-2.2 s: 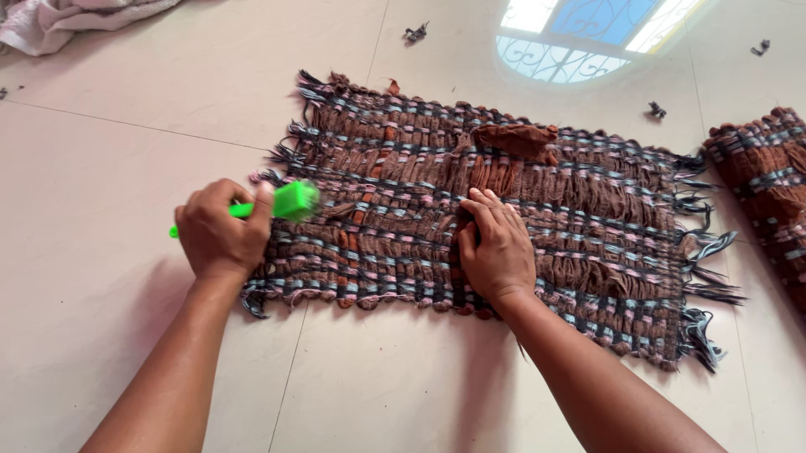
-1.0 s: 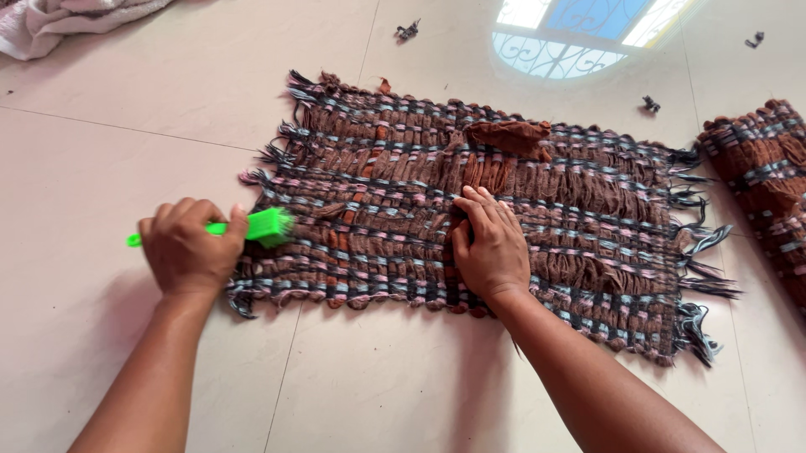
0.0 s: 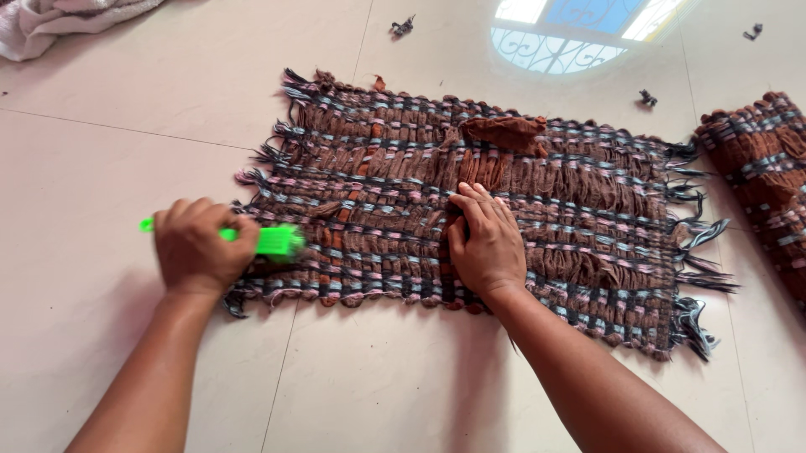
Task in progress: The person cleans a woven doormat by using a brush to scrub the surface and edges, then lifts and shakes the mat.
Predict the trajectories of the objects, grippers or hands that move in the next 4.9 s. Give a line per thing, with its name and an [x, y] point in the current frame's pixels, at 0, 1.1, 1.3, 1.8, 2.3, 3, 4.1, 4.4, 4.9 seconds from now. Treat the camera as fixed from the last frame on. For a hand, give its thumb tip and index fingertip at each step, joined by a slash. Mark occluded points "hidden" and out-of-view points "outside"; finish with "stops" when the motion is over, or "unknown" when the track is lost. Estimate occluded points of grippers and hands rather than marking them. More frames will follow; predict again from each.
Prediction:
green scrub brush: [257, 239] [228, 233] [208, 215] [284, 243] [274, 214] [256, 225] [336, 223] [319, 234] [292, 199]
left hand: [242, 219]/[231, 233] [203, 220]/[199, 239] [184, 218]/[187, 231] [272, 221]/[262, 236] [251, 194]/[247, 212] [237, 204]/[230, 226] [320, 202]/[310, 220] [303, 213]/[290, 227] [266, 181]/[259, 204]

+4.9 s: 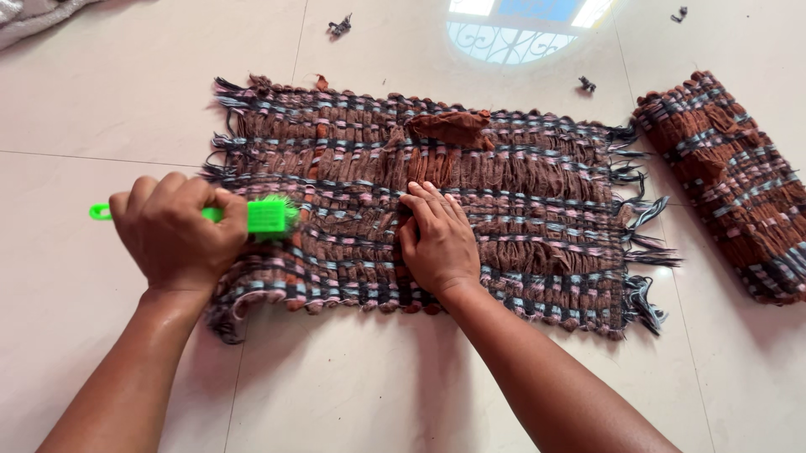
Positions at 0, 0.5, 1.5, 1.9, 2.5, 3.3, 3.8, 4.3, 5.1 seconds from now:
green scrub brush: [244, 216] [214, 223] [221, 224] [293, 244] [255, 217] [234, 218] [281, 241] [336, 234] [328, 235]
left hand: [214, 200]/[209, 224] [183, 204]/[176, 224] [202, 204]/[197, 231] [285, 221]/[267, 244] [241, 194]/[233, 221] [213, 200]/[209, 227] [269, 221]/[256, 239] [327, 209]/[312, 231] [314, 210]/[304, 231]

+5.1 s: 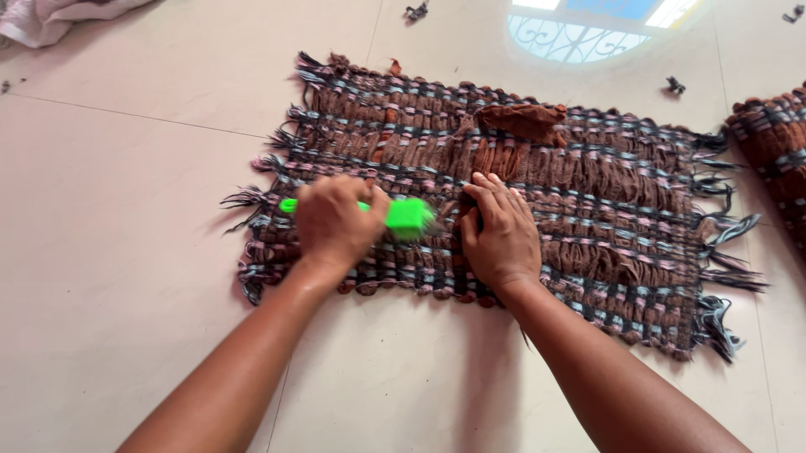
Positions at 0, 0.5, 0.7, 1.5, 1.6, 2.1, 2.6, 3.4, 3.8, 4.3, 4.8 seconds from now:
green scrub brush: [385, 214] [323, 209] [361, 200] [378, 208] [409, 232] [324, 214] [398, 232] [404, 232] [321, 205] [422, 160] [486, 162]
left hand: [375, 188]/[363, 208] [310, 187]/[298, 205] [348, 177]/[339, 200] [367, 190]/[361, 208] [401, 207]/[388, 220] [311, 190]/[299, 205] [389, 207]/[375, 225] [398, 208]/[383, 225] [309, 179]/[295, 204] [413, 180]/[410, 186] [390, 210]/[385, 168]
right hand: [470, 212]/[470, 187] [462, 212]/[464, 186] [463, 211]/[463, 187] [464, 212]/[465, 187] [463, 213]/[464, 186] [459, 213]/[461, 186] [462, 212]/[463, 187] [461, 212]/[461, 187] [460, 210]/[459, 187] [450, 192]/[444, 200] [505, 169]/[492, 186]

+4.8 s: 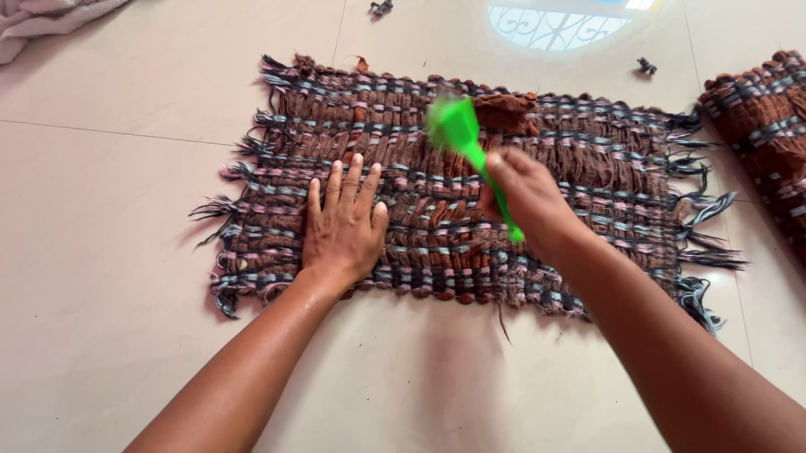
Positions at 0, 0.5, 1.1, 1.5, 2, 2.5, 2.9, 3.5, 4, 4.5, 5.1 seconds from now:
green scrub brush: [471, 148] [446, 235] [427, 235] [421, 227] [478, 212] [451, 232] [467, 224] [528, 223] [480, 238] [502, 218] [526, 229]
left hand: [379, 204]/[372, 162] [366, 203]/[367, 168] [373, 208]/[389, 174] [373, 204]/[387, 174] [383, 204]/[385, 174] [383, 203]/[384, 172] [399, 211]/[382, 172] [396, 212]/[378, 172] [391, 211]/[375, 171] stops
right hand: [491, 155]/[480, 173] [454, 231]/[472, 239] [442, 242]/[444, 233] [433, 240]/[436, 222] [495, 223]/[494, 212] [478, 239]/[469, 227] [491, 235]/[485, 225] [554, 234]/[551, 232] [507, 248]/[501, 237] [525, 230]/[518, 223] [553, 235]/[547, 227]

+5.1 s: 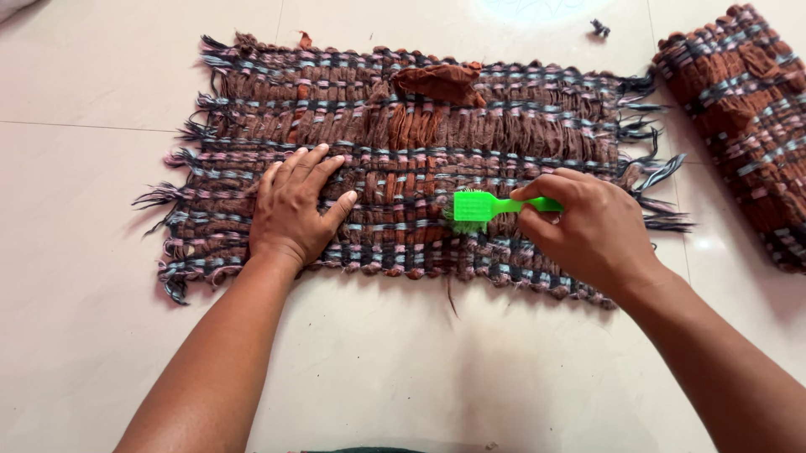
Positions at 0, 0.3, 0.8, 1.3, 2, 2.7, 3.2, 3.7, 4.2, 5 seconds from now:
green scrub brush: [497, 205] [451, 200] [525, 202] [449, 215] [500, 185] [556, 193] [500, 216] [553, 196] [568, 216] [556, 221]
left hand: [355, 196]/[339, 157] [353, 197]/[338, 156] [349, 193]/[336, 155] [347, 193]/[334, 154] [345, 193]/[332, 154] [342, 194]/[330, 154] [441, 200]/[448, 168] [451, 202]/[444, 166] [448, 201]/[441, 166] [444, 201]/[439, 166]
right hand: [525, 209]/[519, 202] [478, 218]/[468, 201] [557, 208]/[551, 207] [469, 227]/[464, 217] [533, 200]/[521, 192] [580, 198]/[576, 196] [527, 229]/[517, 215] [593, 208]/[578, 203] [602, 223]/[587, 216] [591, 227]/[575, 220]

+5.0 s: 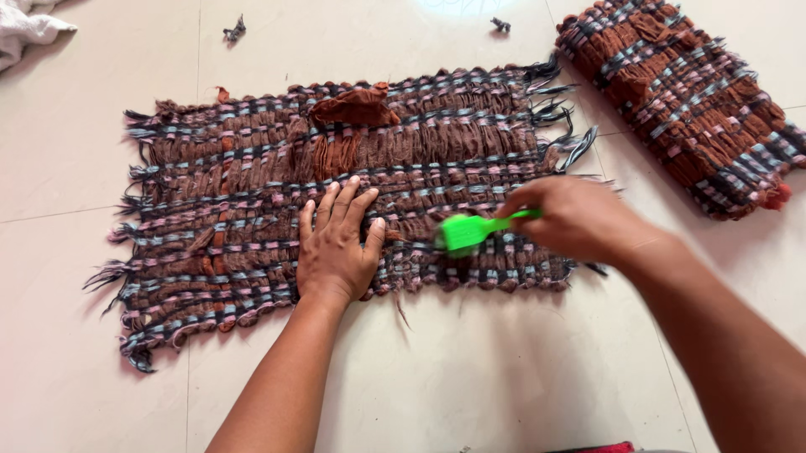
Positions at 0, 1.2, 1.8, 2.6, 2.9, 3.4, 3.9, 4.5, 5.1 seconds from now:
green scrub brush: [485, 225] [464, 195] [549, 184] [560, 185] [472, 221] [555, 178] [527, 210] [506, 216] [523, 204]
right hand: [515, 226]/[502, 221] [492, 195]/[482, 194] [572, 180]/[566, 180] [591, 167]/[583, 176] [501, 218]/[493, 215] [583, 178]/[574, 178] [551, 206]/[544, 202] [518, 215]/[521, 212] [540, 203]/[540, 198]

